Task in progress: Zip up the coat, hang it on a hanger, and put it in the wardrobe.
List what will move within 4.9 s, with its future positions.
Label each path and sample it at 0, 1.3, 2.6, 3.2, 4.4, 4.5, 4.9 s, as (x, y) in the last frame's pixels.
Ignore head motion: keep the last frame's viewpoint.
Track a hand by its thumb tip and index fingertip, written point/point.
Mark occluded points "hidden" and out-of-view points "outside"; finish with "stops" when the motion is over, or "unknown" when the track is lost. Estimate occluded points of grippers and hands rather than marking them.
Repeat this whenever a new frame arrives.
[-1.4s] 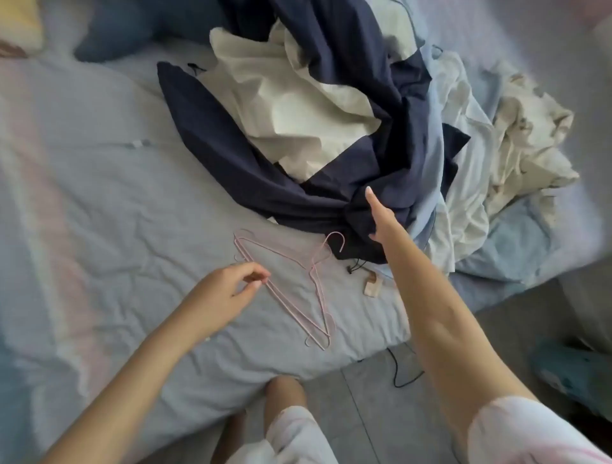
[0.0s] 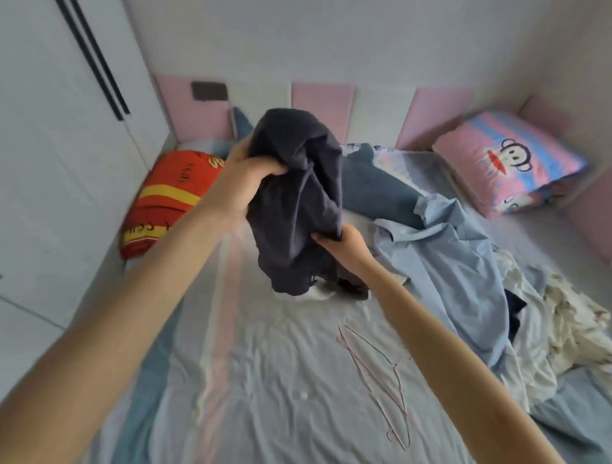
navy and cream hooded jacket: (298, 206) (207, 352) (203, 400) (220, 402) (256, 300) (260, 301) (261, 316)
left hand: (289, 167)/(292, 150) (115, 245)/(109, 232) (101, 321)/(118, 326) (137, 418)/(127, 380) (257, 335)/(250, 312) (263, 381)/(257, 353) (257, 413)/(259, 383)
right hand: (310, 235)/(321, 231) (328, 232)/(334, 245) (256, 377)/(278, 354) (311, 296)/(315, 292) (325, 313)/(330, 290) (339, 348)/(347, 335) (351, 346)/(348, 351)

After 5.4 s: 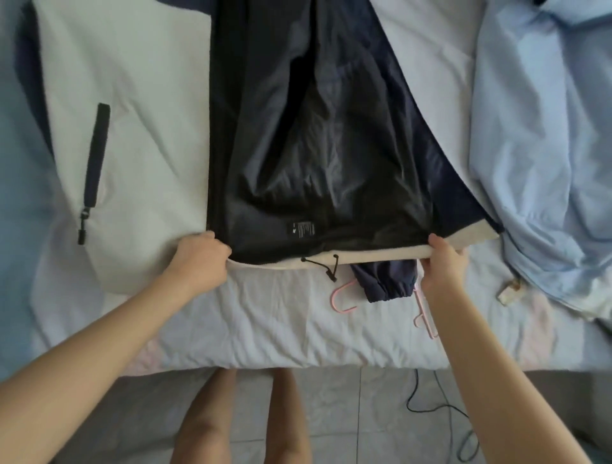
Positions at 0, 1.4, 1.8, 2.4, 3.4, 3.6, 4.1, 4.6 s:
navy and cream hooded jacket: (253, 134) (224, 177) (227, 183) (230, 193) (229, 196) (227, 201) (227, 206) (229, 212)
left hand: (219, 259)/(224, 255) (172, 302)/(167, 306) (172, 301)/(170, 300) (169, 304)/(168, 303) (229, 297)/(225, 295) (239, 296)/(236, 297) (243, 295)/(239, 297) (227, 303)/(220, 310)
right hand: (429, 238)/(439, 234) (221, 249)/(223, 264) (218, 280)/(228, 290) (231, 256)/(223, 267) (255, 307)/(253, 316) (252, 307)/(253, 320) (249, 307)/(254, 322) (246, 304)/(249, 312)

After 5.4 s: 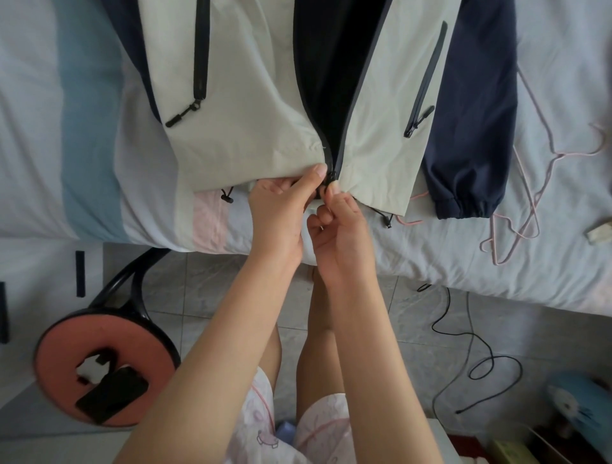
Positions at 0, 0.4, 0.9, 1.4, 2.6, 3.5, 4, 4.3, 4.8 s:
navy and cream hooded jacket: (323, 81) (324, 84) (321, 87) (319, 81) (318, 101) (316, 90) (305, 91) (290, 88) (253, 73)
left hand: (322, 173)/(322, 178) (321, 178)/(318, 183) (312, 184)/(305, 198) (310, 170)/(309, 179) (303, 202)/(302, 212) (293, 202)/(293, 209) (284, 217)/(280, 225) (270, 222)/(267, 229) (233, 228)/(231, 220)
right hand: (326, 185)/(327, 192) (326, 184)/(336, 205) (320, 188)/(334, 206) (319, 171)/(323, 183) (305, 212)/(307, 208) (312, 190)/(311, 190) (310, 198)/(307, 200) (290, 186)/(295, 186) (256, 166)/(263, 166)

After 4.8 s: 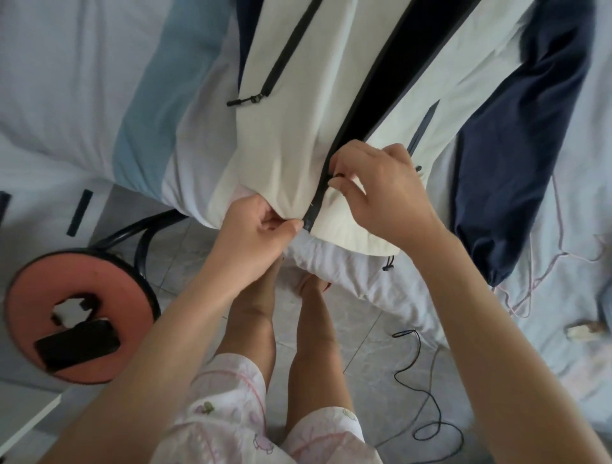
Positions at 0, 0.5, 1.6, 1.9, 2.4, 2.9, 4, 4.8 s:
navy and cream hooded jacket: (373, 96) (399, 18) hidden hidden hidden hidden hidden hidden
left hand: (297, 219)/(297, 211) (253, 205)/(247, 169) unknown
right hand: (338, 172)/(341, 174) (340, 145)/(347, 156) unknown

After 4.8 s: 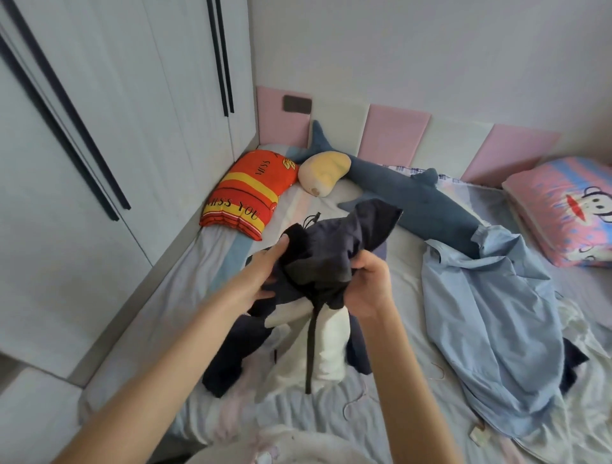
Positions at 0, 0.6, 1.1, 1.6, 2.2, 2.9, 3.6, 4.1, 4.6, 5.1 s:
navy and cream hooded jacket: (311, 301) (324, 301) (334, 301) (325, 335) (317, 321) (328, 327) (329, 272) (348, 268) (368, 263) (401, 268)

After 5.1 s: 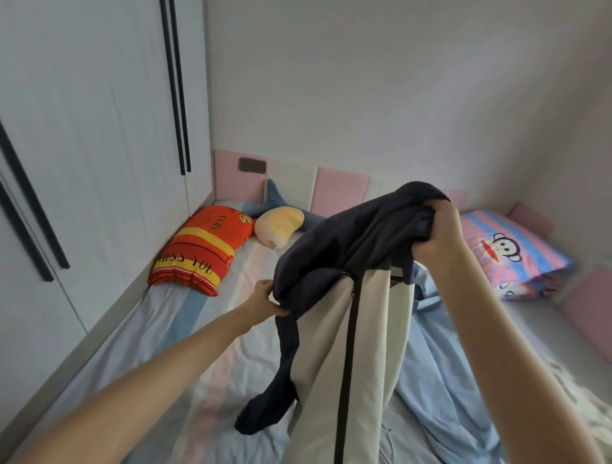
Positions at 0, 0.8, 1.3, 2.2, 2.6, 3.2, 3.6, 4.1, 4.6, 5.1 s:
navy and cream hooded jacket: (349, 306) (309, 305) (277, 298) (261, 308) (260, 348) (258, 361) (256, 367) (257, 366) (254, 432) (257, 418)
left hand: (291, 313)/(288, 291) (235, 205)/(239, 210) (208, 239)/(212, 222) (227, 277)/(226, 263) (185, 450)/(206, 424) (175, 423)/(179, 426) (171, 433)/(171, 423) (178, 441)/(182, 431) outside (231, 416)/(226, 389)
right hand: (414, 201)/(420, 203) (412, 267)/(411, 256) (367, 257)/(369, 253) (311, 267)/(318, 245) outside/(308, 433) (333, 439)/(327, 436) (332, 452)/(332, 445) (332, 442)/(323, 409) outside (304, 414)/(312, 390)

